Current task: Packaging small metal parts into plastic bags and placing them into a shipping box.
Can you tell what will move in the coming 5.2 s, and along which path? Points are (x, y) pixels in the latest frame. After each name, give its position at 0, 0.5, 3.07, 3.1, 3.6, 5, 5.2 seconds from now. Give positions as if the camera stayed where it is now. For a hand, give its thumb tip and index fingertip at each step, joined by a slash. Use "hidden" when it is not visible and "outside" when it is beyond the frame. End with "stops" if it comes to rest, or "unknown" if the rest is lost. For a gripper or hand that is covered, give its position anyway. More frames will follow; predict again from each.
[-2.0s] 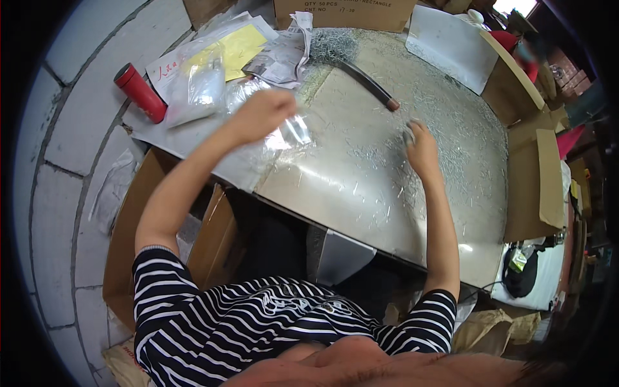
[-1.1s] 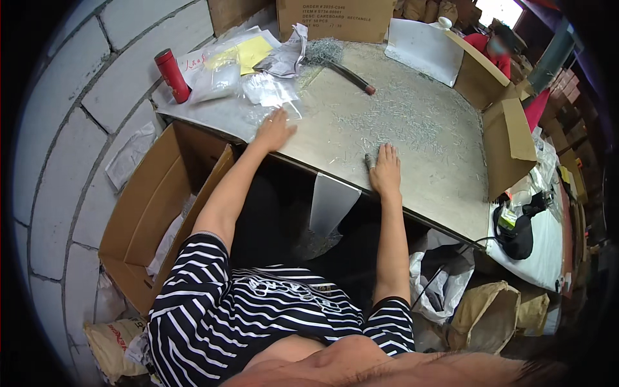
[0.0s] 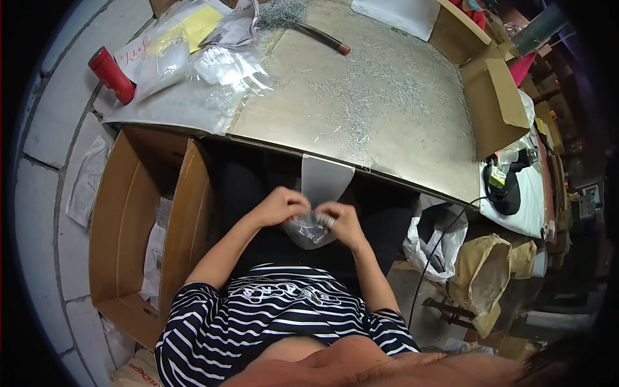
small clear plastic bag: (308, 226) (299, 232) (482, 170) (482, 170) stops
small clear plastic bag: hidden hidden hidden hidden (256, 90) (312, 212) (314, 211)
loose small metal pins: (363, 104) (363, 104) (363, 104) (363, 104) (360, 80) (377, 114) (364, 127)
left hand: (302, 213)/(303, 212) (297, 223)/(296, 218) (305, 213)/(313, 214) (306, 212)/(314, 211) (269, 117)/(256, 92) (306, 203)/(304, 191) (307, 201)/(305, 193)
right hand: (316, 219)/(314, 213) (376, 173)/(377, 166) (480, 166)/(483, 162) (480, 165)/(485, 161) (311, 120)/(305, 102) (387, 109)/(391, 100) (374, 122)/(373, 110)

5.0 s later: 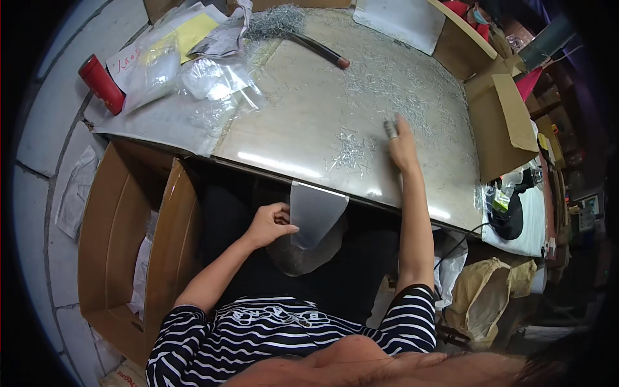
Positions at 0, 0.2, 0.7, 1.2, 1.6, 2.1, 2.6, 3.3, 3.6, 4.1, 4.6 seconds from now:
small clear plastic bag: (303, 240) (306, 239) (301, 246) (300, 249) (295, 262) (305, 260) (473, 197) (480, 193) stops
small clear plastic bag: hidden hidden hidden hidden hidden hidden hidden (249, 98) (275, 145) (311, 236) (295, 262)
loose small metal pins: (377, 135) (364, 150) (406, 102) (406, 102) (406, 102) (406, 102) (406, 102) (391, 92) (371, 107) (364, 141) (364, 141)
left hand: (297, 230)/(296, 216) (298, 227)/(296, 218) (273, 210)/(296, 235) (301, 263)/(308, 244) (301, 264)/(304, 254) (306, 238)/(319, 241) (303, 242)/(315, 244) (247, 120)/(237, 98) (271, 176)/(266, 143) (306, 224)/(303, 228) (288, 260)/(280, 255)
right hand: (389, 131)/(393, 121) (374, 145)/(374, 131) (326, 193)/(324, 171) (318, 256)/(308, 240) (306, 259)/(298, 250) (316, 249)/(314, 239) (476, 200)/(478, 200) (407, 124)/(417, 111) (367, 151)/(380, 128) (317, 223)/(321, 205) (311, 267)/(310, 260)

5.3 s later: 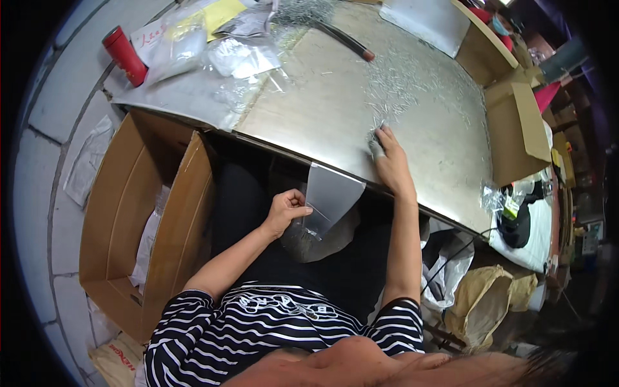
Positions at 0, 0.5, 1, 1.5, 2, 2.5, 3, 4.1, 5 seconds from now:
small clear plastic bag: (312, 225) (312, 232) (315, 235) (311, 236) (307, 239) (309, 244) (452, 208) (488, 202) (488, 202)
small clear plastic bag: hidden hidden hidden hidden hidden hidden hidden (293, 153) (314, 241)
loose small metal pins: (389, 108) (362, 157) (395, 90) (395, 90) (395, 90) (395, 90) (395, 90) (382, 97) (376, 134)
left hand: (311, 210)/(309, 203) (287, 191)/(308, 218) (308, 217)/(329, 221) (303, 245)/(316, 232) (311, 244)/(316, 230) (312, 224)/(322, 236) (312, 208)/(327, 215) (286, 152)/(287, 141) (304, 231)/(299, 223)
right hand: (377, 141)/(382, 128) (354, 175)/(356, 157) (362, 213)/(358, 195) (332, 217)/(330, 197) (319, 242)/(314, 224) (338, 228)/(338, 216) (458, 208)/(459, 208) (377, 130)/(382, 110) (338, 231)/(338, 225)

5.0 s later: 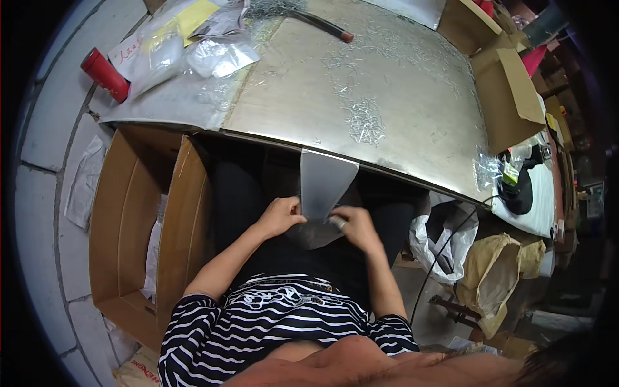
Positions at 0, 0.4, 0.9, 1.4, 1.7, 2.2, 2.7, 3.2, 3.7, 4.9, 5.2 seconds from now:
small clear plastic bag: (315, 228) (313, 218) (318, 222) (314, 225) (308, 238) (403, 189) (484, 163) (485, 168) stops
small clear plastic bag: hidden hidden hidden hidden hidden hidden hidden (262, 65) (246, 67) (297, 249) (317, 228)
loose small metal pins: (364, 114) (353, 104) (364, 59) (364, 59) (364, 59) (364, 59) (364, 59) (396, 47) (342, 73) (352, 94) (352, 94)
left hand: (304, 220)/(298, 212) (309, 192)/(315, 192) (301, 196)/(324, 209) (316, 234)/(320, 220) (311, 219)/(321, 227) (292, 191)/(312, 193) (306, 203)/(316, 201) (262, 107)/(250, 79) (259, 85)/(242, 63) (306, 232)/(309, 230) (302, 223)/(298, 214)
right hand: (338, 216)/(337, 209) (348, 118)/(353, 99) (364, 190)/(355, 174) (324, 227)/(314, 211) (329, 215)/(325, 204) (416, 183)/(417, 182) (490, 160)/(493, 155) (417, 60)/(423, 54) (354, 103)/(359, 79) (315, 246)/(312, 240) (343, 219)/(334, 215)

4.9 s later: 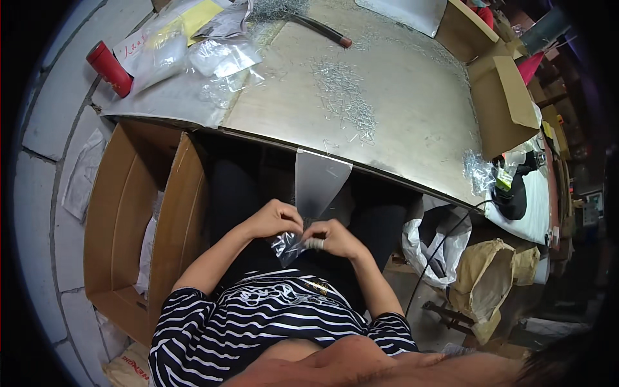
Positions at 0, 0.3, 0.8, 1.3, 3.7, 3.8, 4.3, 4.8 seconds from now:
small clear plastic bag: (289, 246) (311, 228) (308, 221) (312, 217) (474, 170) stops
small clear plastic bag: hidden hidden hidden hidden (265, 126) (290, 153) (292, 241) (306, 214)
loose small metal pins: (346, 97) (346, 97) (334, 91) (329, 80) (343, 112) (346, 120) (348, 126) (338, 124)
left hand: (298, 230)/(301, 229) (295, 222)/(291, 214) (294, 186)/(309, 196) (298, 206)/(317, 209) (265, 135)/(261, 128) (279, 140)/(273, 149) (294, 228)/(290, 225) (302, 195)/(305, 190)
right hand: (307, 244)/(304, 238) (335, 219)/(326, 215) (331, 142)/(338, 118) (354, 206)/(346, 192) (345, 124)/(353, 102) (337, 141)/(343, 121) (312, 236)/(309, 232) (342, 132)/(346, 108)

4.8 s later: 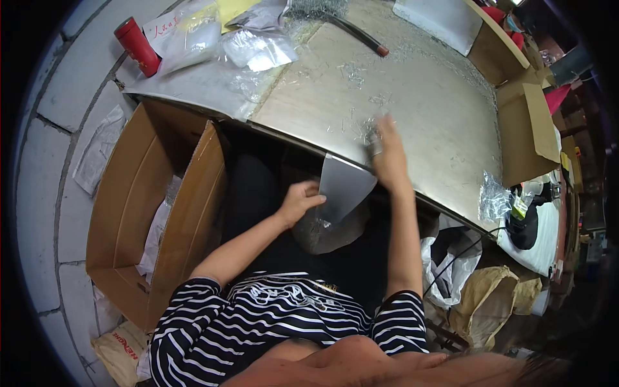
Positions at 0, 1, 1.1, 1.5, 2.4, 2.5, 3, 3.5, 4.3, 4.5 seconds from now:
small clear plastic bag: (324, 219) (320, 227) (320, 229) (326, 234) (490, 199) stops
small clear plastic bag: hidden hidden hidden hidden hidden hidden hidden (287, 70) (292, 108) (295, 111)
loose small metal pins: (370, 134) (360, 76) (360, 76) (360, 76) (360, 76) (360, 76) (401, 37) (373, 72) (386, 96) (388, 102)
left hand: (324, 199)/(327, 194) (321, 238)/(324, 225) (321, 240)/(324, 228) (323, 214)/(332, 225) (294, 140)/(302, 136) (290, 123)/(298, 109) (293, 125)/(296, 110) (299, 93)/(299, 75) (292, 122)/(288, 124) (294, 127)/(291, 116)
right hand: (374, 142)/(381, 120) (331, 226)/(326, 213) (328, 228)/(323, 217) (339, 224)/(341, 210) (494, 161)/(497, 156) (492, 130)/(495, 129) (407, 43)/(410, 37) (396, 90)/(405, 78) (381, 153)/(384, 135) (362, 174)/(359, 159)

